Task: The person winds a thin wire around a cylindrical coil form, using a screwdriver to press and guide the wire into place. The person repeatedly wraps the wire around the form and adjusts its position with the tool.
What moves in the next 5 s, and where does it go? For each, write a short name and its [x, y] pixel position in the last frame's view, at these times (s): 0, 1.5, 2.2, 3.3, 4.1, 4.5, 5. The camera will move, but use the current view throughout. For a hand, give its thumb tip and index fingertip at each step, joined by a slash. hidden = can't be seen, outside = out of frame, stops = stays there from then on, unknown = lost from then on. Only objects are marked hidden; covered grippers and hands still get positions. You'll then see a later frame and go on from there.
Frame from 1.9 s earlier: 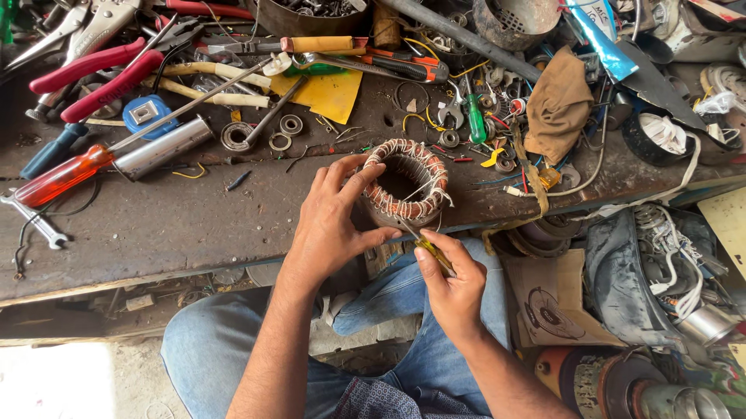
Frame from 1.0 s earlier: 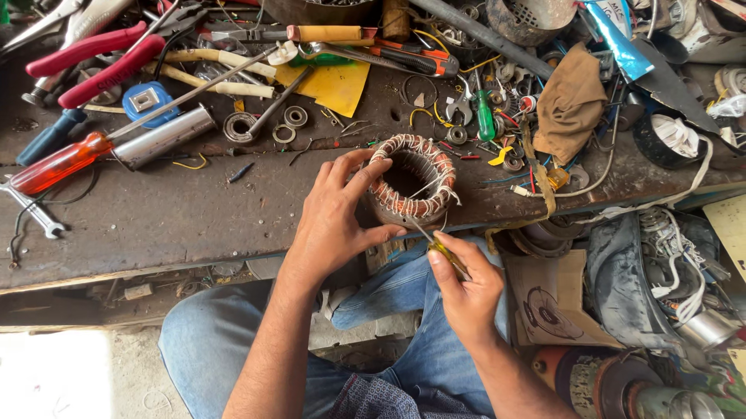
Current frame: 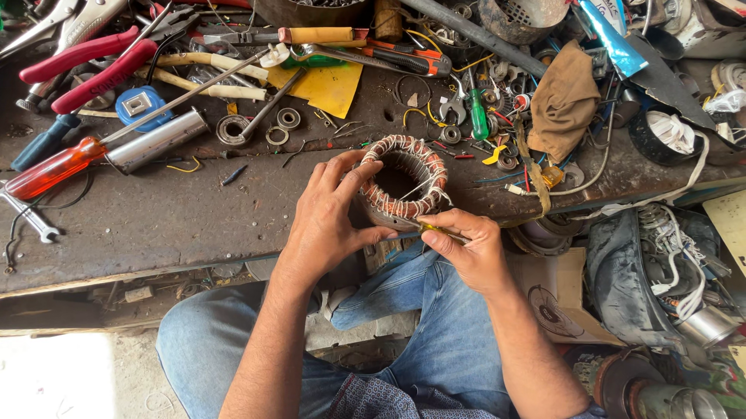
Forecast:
small yellow-handled screwdriver: [431, 228] [463, 36] [467, 29] [431, 51] [442, 42] stops
thin white binding string: [420, 187] [386, 206] [387, 207] hidden [394, 313] [359, 236] [365, 227]
left hand: [392, 240]/[379, 162] [378, 229]/[371, 210] [394, 225]/[378, 221] unknown
right hand: [426, 237]/[424, 221] [465, 38]/[466, 28] [467, 29]/[468, 22] [427, 52]/[430, 41] [436, 42]/[439, 35] stops

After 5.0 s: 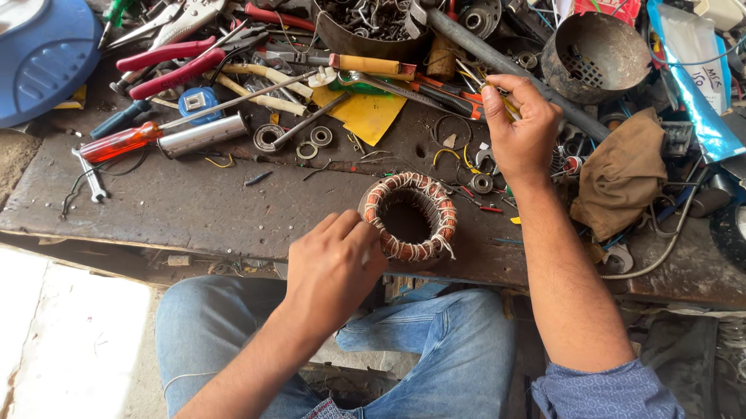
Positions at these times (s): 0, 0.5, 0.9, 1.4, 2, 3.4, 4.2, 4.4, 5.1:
thin white binding string: [367, 258] [368, 269] [364, 259] [356, 284] [369, 271] [363, 261] [271, 314] [274, 313] [349, 271]
left hand: [371, 246]/[366, 242] [367, 247]/[363, 240] [374, 246]/[370, 239] [367, 241]/[364, 237] [370, 242]/[365, 234] [365, 292]/[369, 262] [84, 391]/[57, 388] [109, 394]/[85, 373] [364, 256]/[357, 247]

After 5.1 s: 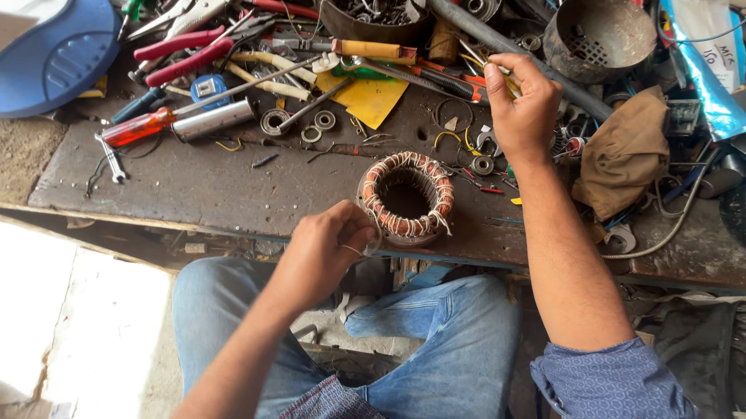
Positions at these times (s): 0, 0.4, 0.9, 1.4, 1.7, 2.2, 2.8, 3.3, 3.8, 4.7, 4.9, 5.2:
copper-wound cylindrical motor stator: [406, 198] [406, 198] [406, 198] [408, 198] [371, 208] [362, 210] stops
small yellow-handled screwdriver: [498, 72] [497, 69] [500, 69] [503, 69] [500, 74] [508, 78] [439, 193] [378, 295] [409, 289] [468, 244] [401, 290] [397, 275]
thin white binding string: [352, 249] [324, 248] [342, 252] [369, 263] [351, 272] [299, 218] [293, 225] [291, 236] [223, 250] [245, 245] [256, 250] [256, 251]
left hand: [366, 235]/[360, 227] [280, 228]/[286, 165] [370, 235]/[358, 217] [389, 254]/[390, 204] [372, 264]/[365, 223] [296, 153]/[314, 125] [330, 168]/[318, 147] [308, 157]/[310, 139] [183, 150]/[146, 122] [221, 164]/[201, 123] [248, 153]/[231, 128] [276, 149]/[264, 125]
right hand: [488, 66]/[493, 62] [491, 62]/[495, 58] [492, 64]/[496, 59] [494, 63]/[497, 59] [491, 72]/[494, 64] [506, 77]/[512, 63] [401, 312]/[400, 305] [377, 292]/[381, 275] [396, 289]/[398, 270] [437, 228]/[442, 217] [396, 291]/[396, 273] [393, 286]/[392, 265]

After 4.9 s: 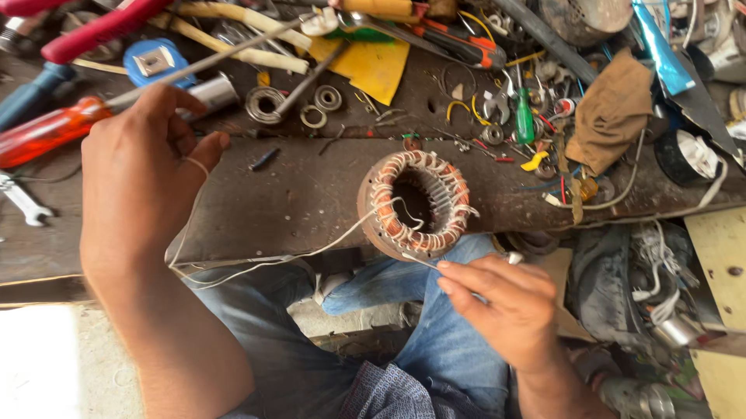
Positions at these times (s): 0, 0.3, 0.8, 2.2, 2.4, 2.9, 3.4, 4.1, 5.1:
small yellow-handled screwdriver: [455, 276] [451, 263] [452, 263] [446, 270] [440, 260] [432, 250] [476, 232] [424, 192] [478, 46]
thin white binding string: [262, 265] [260, 266] [259, 267] [299, 273] [272, 273] [289, 245] [287, 242] [296, 232] [354, 215]
left hand: [223, 146]/[191, 114] [257, 136]/[236, 106] [252, 130]/[226, 107] [148, 292]/[151, 257] [253, 176]/[230, 137] [355, 190]/[348, 149] [337, 170]/[326, 133] [109, 367]/[89, 353] [380, 238]/[374, 229]
right hand: [445, 277]/[447, 260] [444, 273]/[448, 255] [447, 271]/[449, 255] [420, 265]/[424, 250] [418, 261]/[420, 248] [441, 245]/[441, 238] [454, 236]/[461, 213] [409, 213]/[410, 200] [457, 29]/[458, 26]

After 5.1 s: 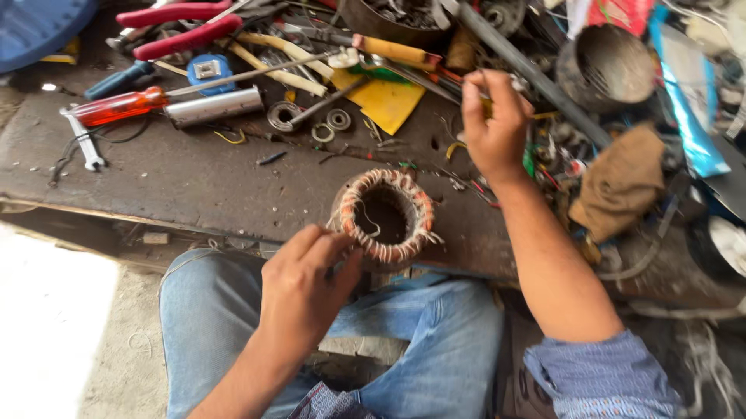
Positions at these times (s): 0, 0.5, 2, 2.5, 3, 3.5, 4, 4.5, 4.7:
small yellow-handled screwdriver: [485, 99] [469, 112] [454, 115] [450, 116] [456, 114] [490, 92] [428, 288] [416, 275] [416, 265]
thin white binding string: [335, 223] [360, 233] [313, 238] [354, 247] [352, 197] [323, 235] stops
left hand: [356, 251]/[350, 240] [357, 247]/[348, 247] [357, 230]/[350, 222] [365, 210]/[359, 212] [333, 179]/[327, 174] [367, 261]/[336, 190] [395, 260]/[359, 184] [339, 180]/[330, 131] [362, 197]/[350, 146]
right hand: [466, 82]/[469, 80] [452, 102]/[456, 102] [430, 109]/[438, 97] [428, 112]/[435, 100] [431, 111]/[439, 101] [478, 93]/[496, 83] [422, 285]/[433, 275] [404, 272]/[415, 260] [403, 265]/[416, 252]

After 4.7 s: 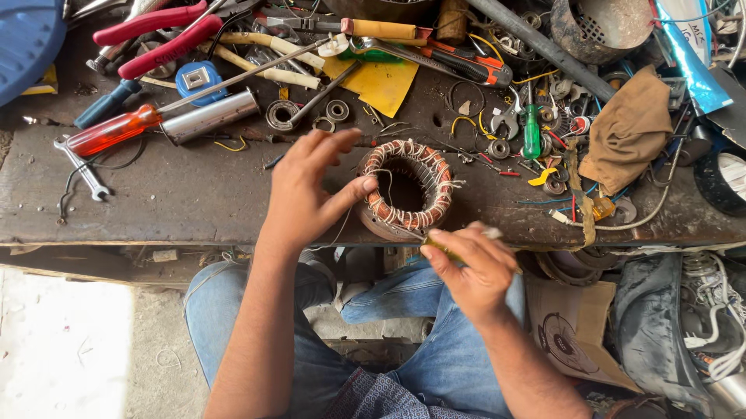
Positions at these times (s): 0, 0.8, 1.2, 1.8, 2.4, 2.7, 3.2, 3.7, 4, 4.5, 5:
small yellow-handled screwdriver: [436, 243] [437, 247] [434, 245] [436, 247] [428, 253] [464, 248] [516, 202] [465, 217] [453, 232] [468, 205] [477, 192]
left hand: [375, 183]/[353, 134] [382, 189]/[370, 145] [382, 189]/[372, 145] [382, 190]/[370, 144] [380, 191]/[369, 145] [383, 204]/[366, 138] [378, 211]/[364, 149] [361, 222]/[348, 159] [365, 230]/[342, 139] [370, 231]/[371, 142] [387, 169]/[380, 140]
right hand: [423, 245]/[434, 231] [421, 240]/[441, 245] [414, 238]/[435, 241] [419, 240]/[438, 243] [409, 247]/[430, 246] [447, 239]/[478, 233] [502, 193]/[522, 192] [450, 213]/[473, 206] [436, 224]/[469, 215] [451, 197]/[479, 188] [463, 180]/[490, 179]

